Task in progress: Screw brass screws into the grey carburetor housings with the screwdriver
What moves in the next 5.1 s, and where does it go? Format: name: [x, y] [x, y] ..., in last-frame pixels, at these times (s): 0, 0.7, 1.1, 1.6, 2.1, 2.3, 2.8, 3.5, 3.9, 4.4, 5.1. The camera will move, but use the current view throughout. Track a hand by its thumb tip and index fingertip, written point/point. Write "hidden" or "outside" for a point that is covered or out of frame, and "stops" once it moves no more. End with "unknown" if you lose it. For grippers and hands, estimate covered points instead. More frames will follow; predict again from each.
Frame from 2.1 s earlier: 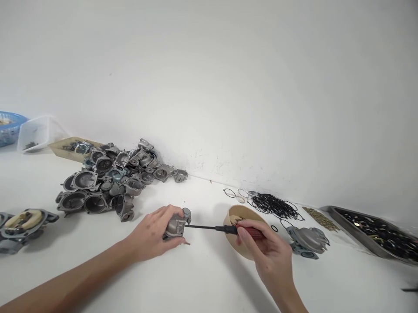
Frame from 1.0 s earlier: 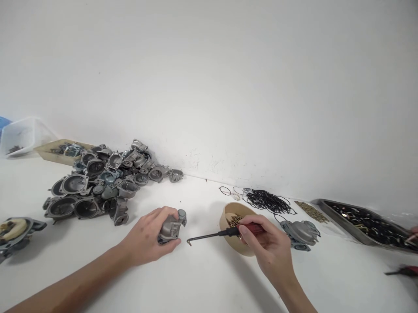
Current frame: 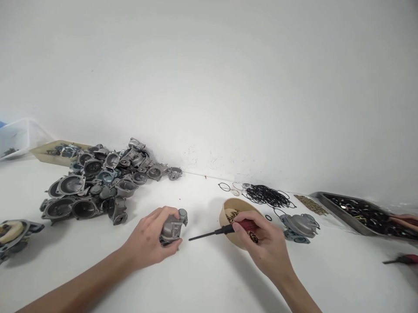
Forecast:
red-handled screwdriver: [225, 230] [199, 237] [209, 229] [212, 240] [209, 237] [208, 240] [207, 241] [212, 237] [220, 231] [226, 228] [226, 229]
grey carburetor housing: [172, 229] [162, 212] [163, 212] [164, 210] [163, 211] [163, 211] [163, 211] [163, 211] [167, 217] [173, 229] [176, 237]
small brass screw: [178, 250] [178, 250] [171, 230] [171, 268] [171, 268] [171, 268] [171, 268] [173, 257] [177, 247] [182, 239] [183, 242]
left hand: [175, 236]/[176, 222] [165, 220]/[166, 206] [167, 220]/[167, 205] [168, 221]/[168, 205] [167, 221]/[167, 205] [167, 222]/[167, 205] [167, 221]/[168, 205] [167, 222]/[167, 205] [171, 230]/[171, 212] [177, 243]/[177, 222] [183, 254]/[182, 229]
right hand: [234, 220]/[234, 224] [209, 234]/[207, 235] [222, 224]/[218, 224] [221, 229]/[222, 233] [219, 223]/[221, 230] [215, 226]/[217, 232] [214, 227]/[216, 234] [221, 223]/[223, 229] [232, 218]/[233, 225] [242, 216]/[240, 221] [240, 217]/[239, 222]

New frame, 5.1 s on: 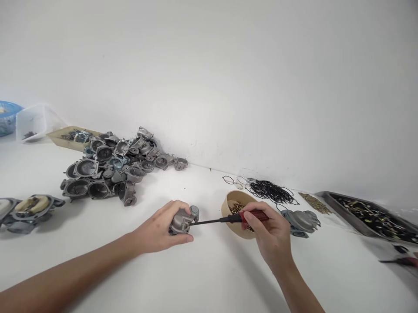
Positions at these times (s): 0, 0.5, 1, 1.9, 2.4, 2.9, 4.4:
red-handled screwdriver: [231, 218] [231, 220] [233, 219] [232, 203] [221, 208] [215, 202] [207, 210]
right hand: [245, 208]/[244, 213] [245, 209]/[244, 214] [246, 208]/[245, 213] [248, 194]/[249, 185] [227, 198]/[222, 171] [221, 193]/[217, 167] [202, 216]/[211, 181]

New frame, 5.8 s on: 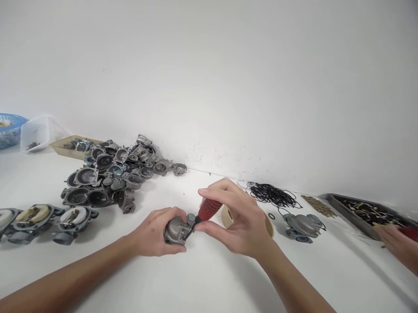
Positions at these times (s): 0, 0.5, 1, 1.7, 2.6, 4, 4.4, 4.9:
red-handled screwdriver: [199, 218] [198, 217] [198, 213] [196, 214] [198, 226] [270, 210] [274, 207] [269, 207]
grey carburetor housing: [178, 230] [178, 230] [178, 230] [179, 231] [182, 232] [188, 249] [183, 235] [181, 230]
small brass screw: hidden hidden hidden hidden hidden hidden [243, 213] [227, 214]
left hand: [184, 248]/[184, 222] [184, 246]/[184, 223] [186, 246]/[185, 222] [185, 246]/[186, 223] [185, 246]/[187, 222] [187, 256]/[196, 245] [184, 237]/[190, 230] [183, 232]/[189, 223]
right hand: [196, 224]/[197, 194] [200, 217]/[197, 191] [195, 220]/[200, 183] [197, 217]/[198, 188] [206, 224]/[201, 203] [275, 202]/[282, 199] [281, 200]/[290, 197] [281, 201]/[291, 196]

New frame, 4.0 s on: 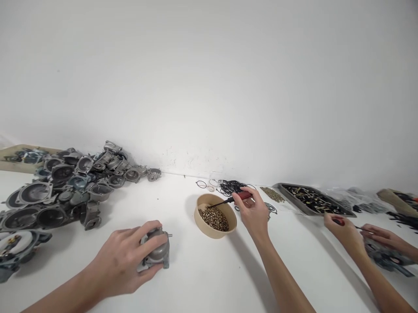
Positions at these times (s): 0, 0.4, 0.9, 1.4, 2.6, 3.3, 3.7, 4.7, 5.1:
red-handled screwdriver: [231, 200] [232, 197] [227, 197] [205, 214] [186, 220] [192, 217] [198, 216] [194, 219] [192, 220]
grey carburetor housing: [156, 249] [151, 237] [149, 231] [150, 232] [137, 219] [139, 224] [140, 228] stops
small brass screw: hidden [204, 206] [186, 208] hidden [151, 228] stops
left hand: [155, 256]/[164, 243] [152, 238]/[158, 230] [152, 233]/[158, 224] [153, 239]/[159, 226] [148, 225]/[142, 208] [146, 229]/[150, 213] [147, 236]/[153, 220] stops
right hand: [233, 193]/[239, 190] [236, 190]/[244, 187] [234, 190]/[242, 186] [214, 205]/[218, 198] [191, 217]/[197, 216] [200, 214]/[207, 213] [205, 211]/[208, 209] [200, 212]/[202, 213] [198, 213]/[200, 213]

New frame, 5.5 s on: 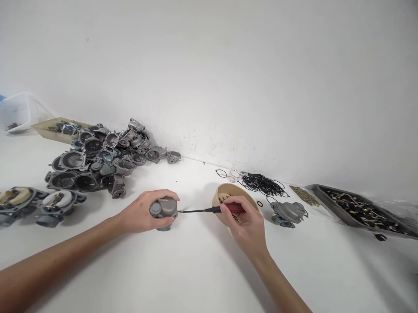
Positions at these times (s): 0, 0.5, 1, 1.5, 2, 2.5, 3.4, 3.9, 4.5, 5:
red-handled screwdriver: [216, 210] [220, 207] [215, 210] [223, 205] [215, 208] [217, 207] [227, 209] [223, 212] [221, 211] [204, 192]
small brass screw: [181, 211] [181, 211] [181, 211] [181, 211] [181, 211] [180, 208] [169, 207] [161, 213] [171, 215] hidden
right hand: [223, 204]/[224, 205] [229, 202]/[230, 202] [221, 204]/[222, 206] [232, 201]/[234, 201] [222, 203]/[222, 205] [224, 202]/[225, 204] [240, 206]/[242, 205] [236, 209]/[237, 207] [235, 207]/[239, 202] [205, 173]/[191, 159]

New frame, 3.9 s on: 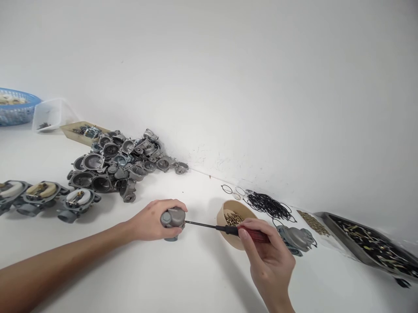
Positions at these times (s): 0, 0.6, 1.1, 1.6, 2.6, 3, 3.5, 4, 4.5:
red-handled screwdriver: [230, 230] [228, 229] [220, 209] [204, 203] [202, 202] [198, 206] stops
left hand: [178, 230]/[185, 216] [178, 230]/[186, 215] [178, 231]/[186, 216] [178, 232]/[185, 218] [180, 233]/[186, 217] [160, 181]/[181, 177] [139, 153]/[179, 164] [172, 200]/[192, 215] [178, 209]/[183, 220]
right hand: [243, 229]/[244, 226] [242, 227]/[246, 222] [221, 191]/[211, 179] [201, 188]/[195, 179] [201, 188]/[195, 179] [199, 200]/[187, 184] [193, 203]/[188, 185] [191, 207]/[189, 182] [202, 199]/[189, 179]

